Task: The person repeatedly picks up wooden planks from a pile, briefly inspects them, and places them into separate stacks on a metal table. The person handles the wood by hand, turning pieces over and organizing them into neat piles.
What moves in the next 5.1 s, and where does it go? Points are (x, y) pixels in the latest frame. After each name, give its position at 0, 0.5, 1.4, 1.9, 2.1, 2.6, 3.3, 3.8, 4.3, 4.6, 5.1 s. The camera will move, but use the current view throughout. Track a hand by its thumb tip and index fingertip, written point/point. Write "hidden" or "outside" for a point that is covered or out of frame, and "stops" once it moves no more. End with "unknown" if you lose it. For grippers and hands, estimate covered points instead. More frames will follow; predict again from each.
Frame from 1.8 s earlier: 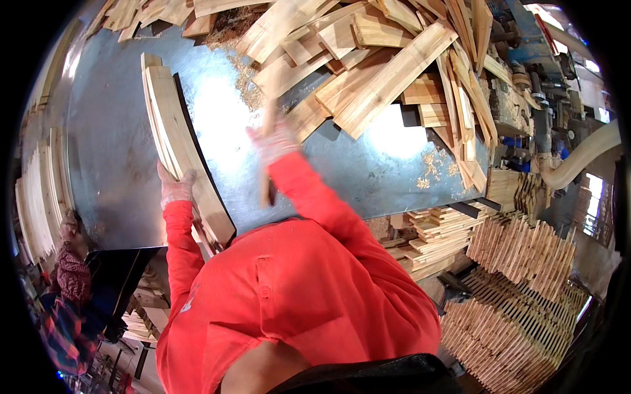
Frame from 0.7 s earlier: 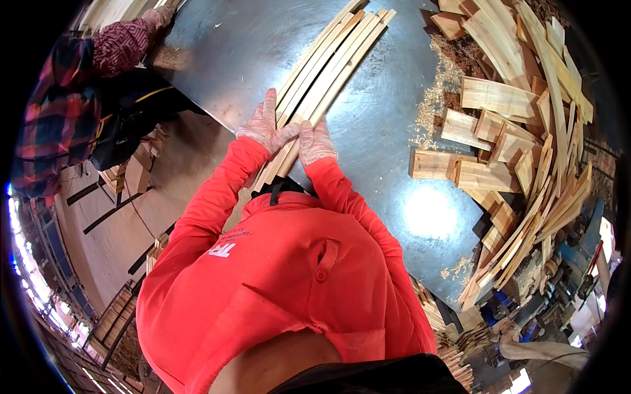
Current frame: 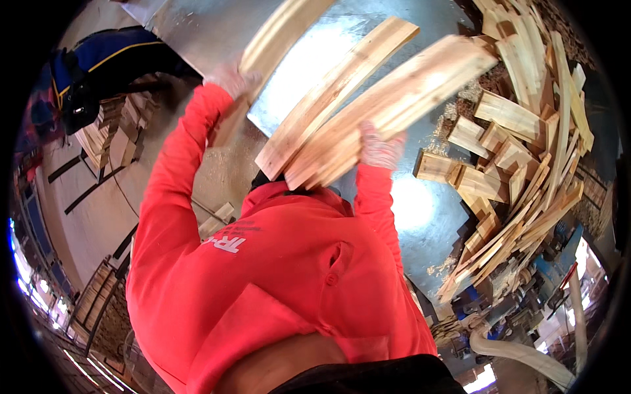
bundle of pale wooden planks: (268, 51) (298, 17) (242, 7) outside outside outside outside outside outside hidden hidden
pale wooden plank: (389, 106) (318, 11) (255, 9) outside outside hidden hidden hidden hidden hidden hidden
small stack of wooden planks: (330, 94) (330, 94) (332, 78) (348, 66) (354, 77) (368, 93) (324, 17) (294, 31) stops
long wide wooden plank: hidden hidden hidden hidden hidden hidden (568, 98) (546, 128) (459, 88) (438, 105) (404, 145)
knotty yellowish plank: hidden hidden hidden hidden hidden hidden hidden hidden (548, 114) (510, 158) (402, 125)
left hand: (258, 73)/(249, 52) (269, 88)/(250, 44) (234, 39)/(209, 15) (321, 117)/(314, 71) (334, 118)/(320, 75) (297, 119)/(293, 111) (263, 94)/(263, 75) (396, 99)/(396, 71) (397, 136)/(398, 123) (386, 132)/(389, 123) (359, 133)/(360, 122)
right hand: (365, 117)/(393, 113) (282, 48)/(319, 38) (300, 76)/(353, 59) (334, 57)/(383, 63) (350, 49)/(366, 53) (479, 75)/(491, 63) (545, 112)/(570, 117) (558, 123)/(561, 120) (538, 129)/(560, 122) (500, 165)/(521, 148) (439, 188)/(480, 159)

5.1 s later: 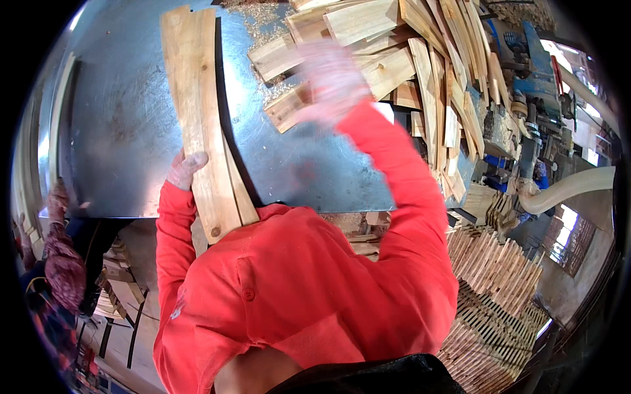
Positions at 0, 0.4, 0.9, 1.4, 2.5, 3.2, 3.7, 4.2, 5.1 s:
long wide wooden plank: (215, 133) (124, 140) (120, 149) (116, 152) (104, 142) (104, 142) hidden hidden hidden
knotty yellowish plank: (197, 123) (134, 137) (127, 147) (121, 149) (108, 142) hidden hidden hidden hidden
wide pale wooden plank: hidden (351, 81) (190, 73) (144, 163) (116, 146) hidden hidden hidden hidden
tan wooden plank: hidden hidden hidden outside (262, 91) (149, 123) stops
wide knotty pale plank: hidden hidden hidden hidden hidden (308, 109) (259, 125) (221, 111) (52, 155)
light wooden plank: hidden hidden hidden hidden hidden (425, 106) (412, 92) (298, 127) (267, 106)
left hand: (197, 155)/(202, 142) (137, 177)/(121, 171) (143, 170)/(127, 168) (147, 170)/(131, 168) (274, 141)/(272, 119) (256, 149)/(237, 120) (262, 124)/(257, 122) (225, 127)/(229, 123) (194, 150)/(184, 138)
right hand: (297, 124)/(300, 61) (376, 90)/(360, 49) (186, 17)/outside (157, 130)/(173, 109) (279, 69)/(295, 51) (334, 89)/(331, 62) (405, 118)/(429, 108) (284, 162)/(300, 131) (252, 107)/(268, 64)

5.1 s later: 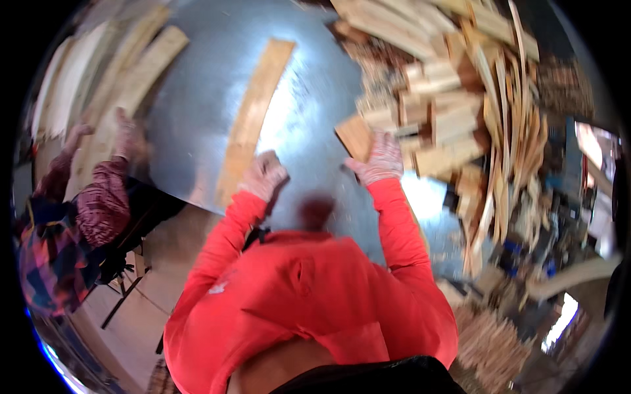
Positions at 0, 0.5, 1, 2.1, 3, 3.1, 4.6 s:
light wooden plank: (380, 167) (347, 186) (368, 199) (331, 211) (275, 145) (263, 142) (233, 161)
brown wooden plank: hidden (480, 199) (461, 203) (321, 172) (293, 120) (282, 119) (241, 158)
bunch of pale wooden planks: hidden hidden hidden (417, 162) (318, 162) (307, 158) (282, 159)
left hand: (282, 171)/(272, 154) (342, 185)/(348, 184) (338, 174)/(335, 169) (288, 144)/(285, 136) (286, 150)/(286, 151) (275, 145)/(274, 147) (251, 157)/(225, 134)
right hand: (351, 155)/(375, 123) (361, 202)/(368, 182) (434, 196)/(450, 174) (337, 149)/(344, 105) (309, 146)/(299, 145) (299, 143)/(290, 142) (280, 116)/(267, 120)

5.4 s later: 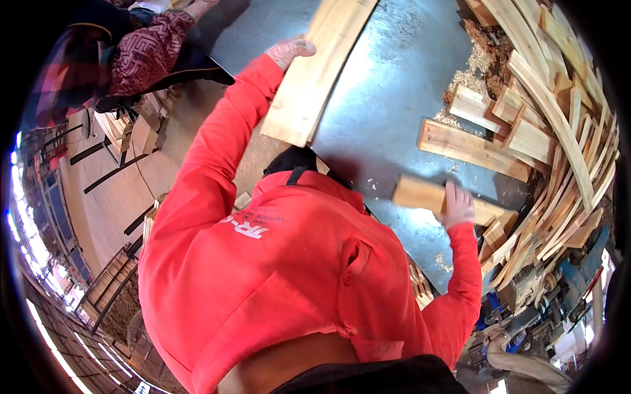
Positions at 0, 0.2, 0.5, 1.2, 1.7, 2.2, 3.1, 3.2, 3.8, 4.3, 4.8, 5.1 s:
bunch of pale wooden planks: (317, 67) (297, 58) (290, 32) (261, 44) (285, 23) outside outside outside hidden hidden hidden hidden
orange-tan wooden plank: (446, 201) (439, 123) (438, 130) (435, 102) (396, 90) (329, 18) (329, 18) (329, 18) (329, 18) (329, 18) hidden hidden
knotty wooden plank: (475, 151) (475, 151) (483, 163) (365, 88) (296, 27) outside hidden hidden hidden hidden hidden hidden
long pale knotty plank: (560, 120) (560, 120) (560, 120) (560, 120) (560, 120) (578, 113) (445, 99) (416, 85) (394, 45) (387, 82) (363, 99) (352, 100)
pair of pale wooden planks: hidden hidden hidden hidden hidden hidden (524, 125) (512, 125) (426, 93) (420, 103) (387, 110) (392, 117)
left hand: (312, 48)/(319, 42) (300, 58)/(289, 36) (273, 53)/(263, 29) (361, 88)/(353, 76) (267, 50)/(252, 17) (225, 41)/(212, 16) (365, 139)/(381, 121) (349, 134)/(362, 118) (353, 72)/(356, 57) (358, 109)/(357, 96) (366, 104)/(350, 75) (352, 98)/(345, 76)
right hand: (437, 209)/(451, 179) (433, 157)/(455, 115) (436, 162)/(453, 116) (461, 59)/(422, 56) (416, 59)/(424, 59) (500, 59)/(515, 46) (513, 138)/(530, 105) (509, 137)/(521, 103) (442, 143)/(471, 106) (397, 126)/(437, 104) (378, 119)/(396, 114) (401, 109)/(404, 100)

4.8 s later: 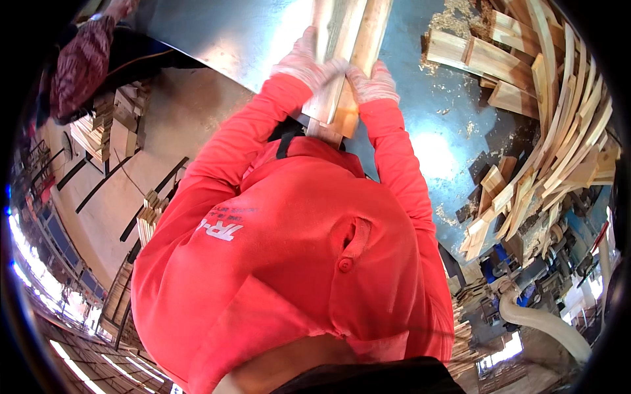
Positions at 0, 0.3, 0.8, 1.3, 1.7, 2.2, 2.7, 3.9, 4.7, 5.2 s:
long pale knotty plank: (323, 44) (314, 49) (283, 41) outside outside outside outside hidden hidden hidden
pair of pale wooden planks: (357, 54) (363, 61) (355, 48) outside outside outside outside hidden hidden hidden
long wooden plank: hidden hidden hidden (483, 58) (483, 66) (381, 75) (345, 43) outside outside outside
knotty wooden plank: hidden hidden hidden hidden hidden (507, 86) (472, 101) (430, 93) (365, 42) (416, 84)
light brown wooden plank: hidden hidden hidden (519, 107) (519, 107) (519, 107) (519, 107) (519, 107) (524, 115) (464, 137)
left hand: (333, 52)/(310, 27) (316, 50)/(306, 30) (288, 36)/(271, 26) (245, 44)/(218, 21) (271, 38)/(253, 11) (348, 76)/(365, 87) (340, 36)/(339, 29) (216, 0)/outside (350, 79)/(344, 72) (391, 119)/(385, 115)
right hand: (350, 67)/(370, 60) (373, 52)/(375, 43) (322, 91)/(366, 64) (387, 59)/(395, 25) (436, 51)/(435, 31) (467, 65)/(498, 97) (412, 104)/(430, 105) (417, 61)/(468, 74) (507, 94)/(507, 116) (384, 181)/(428, 177)

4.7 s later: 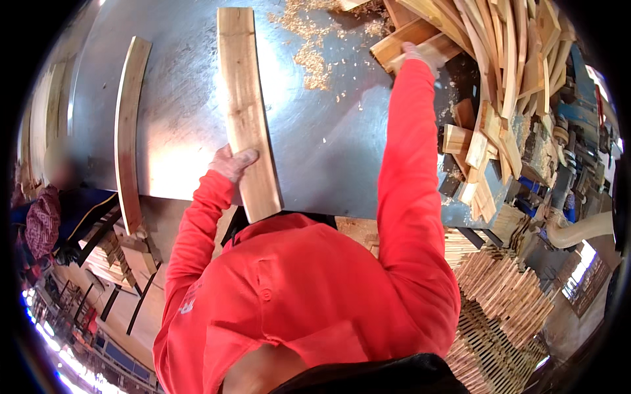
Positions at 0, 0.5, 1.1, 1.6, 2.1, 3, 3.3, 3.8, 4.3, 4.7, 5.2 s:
knotty wooden plank: (246, 113) (319, 108) (227, 120) (243, 119) (228, 82) (144, 107) (118, 121) (115, 132) stops
light brown wooden plank: (431, 54) (379, 132) (227, 62) (227, 62) hidden hidden hidden hidden hidden hidden hidden
golden wooden plank: (404, 41) (404, 41) (374, 56) (255, 94) (238, 64) hidden hidden hidden hidden hidden hidden
whitish wooden plank: hidden hidden outside (392, 1) (266, 57) (119, 104) (128, 127) (130, 133) stops
long wide pale plank: hidden hidden outside outside outside outside (196, 14) (255, 57) outside (315, 22) (274, 14)
wide tan wooden plank: hidden hidden hidden hidden (403, 72) (403, 72) (403, 72) (394, 87) (289, 1) (253, 62) (227, 78)
left hand: (256, 151)/(253, 145) (319, 155)/(317, 152) (259, 142)/(256, 145) (262, 125)/(257, 122) (261, 116)/(261, 100) (139, 155)/(129, 138) (136, 156)/(104, 146) (262, 136)/(259, 131) (294, 118)/(288, 99) (285, 101)/(278, 88) (272, 128)/(271, 121)
right hand: (410, 45)/(429, 64) (345, 212)/(384, 183) (365, 69)/(363, 33) (347, 36)/(405, 28) (311, 143)/(330, 91) (394, 36)/(414, 1) (270, 67)/outside (395, 104)/(385, 56) (222, 62)/outside (471, 32)/(526, 43) outside

